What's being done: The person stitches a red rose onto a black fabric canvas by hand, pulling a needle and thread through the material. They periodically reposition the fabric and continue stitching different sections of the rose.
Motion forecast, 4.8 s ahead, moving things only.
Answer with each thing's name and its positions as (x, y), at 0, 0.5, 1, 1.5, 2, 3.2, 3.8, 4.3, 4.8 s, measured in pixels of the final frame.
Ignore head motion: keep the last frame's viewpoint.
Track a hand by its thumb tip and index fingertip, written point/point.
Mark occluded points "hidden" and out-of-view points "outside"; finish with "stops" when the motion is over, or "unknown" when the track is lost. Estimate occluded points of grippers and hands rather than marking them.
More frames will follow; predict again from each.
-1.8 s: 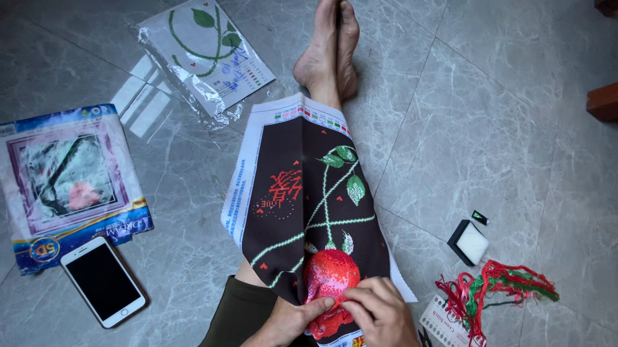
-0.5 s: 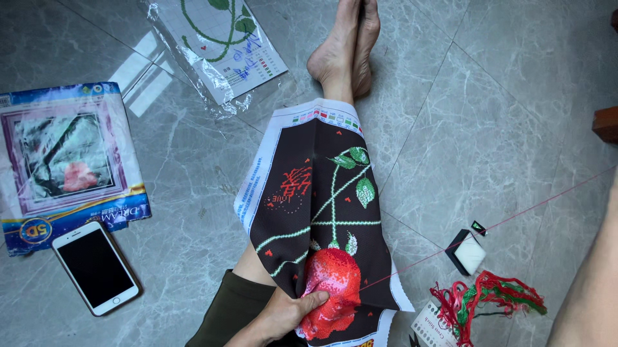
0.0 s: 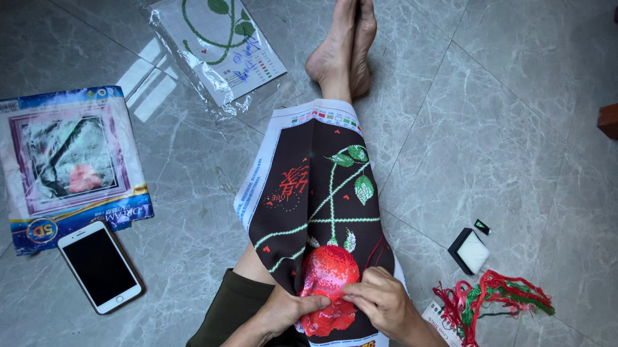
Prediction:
needle with red thread: (367, 267) (367, 259) (371, 262) (373, 268) (376, 262) (372, 280) stops
left hand: (332, 298)/(323, 264) (335, 290)/(321, 258) (332, 287)/(320, 260) (337, 297)/(325, 265) (335, 297)/(321, 261) (338, 300)/(328, 274) (337, 297)/(330, 271) (336, 298)/(332, 280) (336, 298)/(333, 275)
right hand: (348, 294)/(341, 286) (339, 281)/(341, 279) (339, 295)/(345, 297) (342, 296)/(344, 293) (337, 289)/(340, 290) (328, 311)/(327, 314) (359, 303)/(355, 297) (358, 306)/(347, 296) (357, 309)/(347, 295)

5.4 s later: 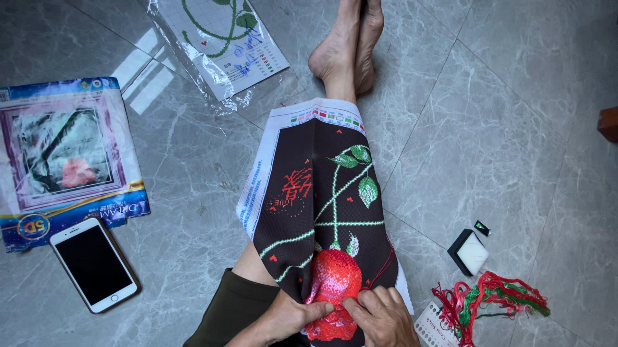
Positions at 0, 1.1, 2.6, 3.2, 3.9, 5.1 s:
black cross-stitch canvas with red rose: (321, 227) (320, 226) (322, 228) (329, 212) (324, 257) (334, 233)
needle with red thread: (373, 280) (371, 282) (368, 279) (357, 267) hidden (312, 275)
left hand: (335, 301)/(330, 271) (337, 302)/(326, 271) (338, 303)/(339, 278) (316, 274)/(321, 231) (305, 252)/(312, 195) (304, 269)/(304, 250)
right hand: (353, 316)/(344, 298) (356, 312)/(345, 299) (344, 309)/(346, 304) (386, 238)/(395, 227) (376, 311)/(375, 294) (310, 270)/(311, 267)

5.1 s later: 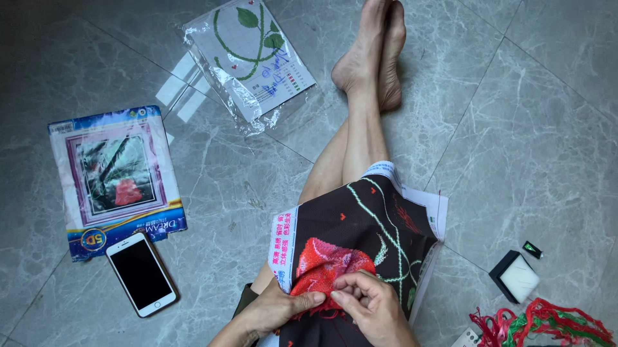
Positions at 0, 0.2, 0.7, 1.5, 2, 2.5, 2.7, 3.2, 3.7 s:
needle with red thread: (335, 299) (333, 301) (412, 215) (334, 289) (337, 287) (333, 294) (332, 292) (331, 291) hidden
left hand: (326, 295)/(327, 273) (323, 295)/(328, 270) (309, 278)/(319, 273) (321, 297)/(326, 273) (323, 295)/(328, 275) stops
right hand: (333, 294)/(334, 291) (329, 288)/(333, 293) (456, 166)/(451, 171) (338, 296)/(331, 280) (342, 284)/(338, 284) (343, 295)/(336, 292) (345, 293)/(334, 288) (346, 293)/(332, 287) (331, 299)/(328, 285)

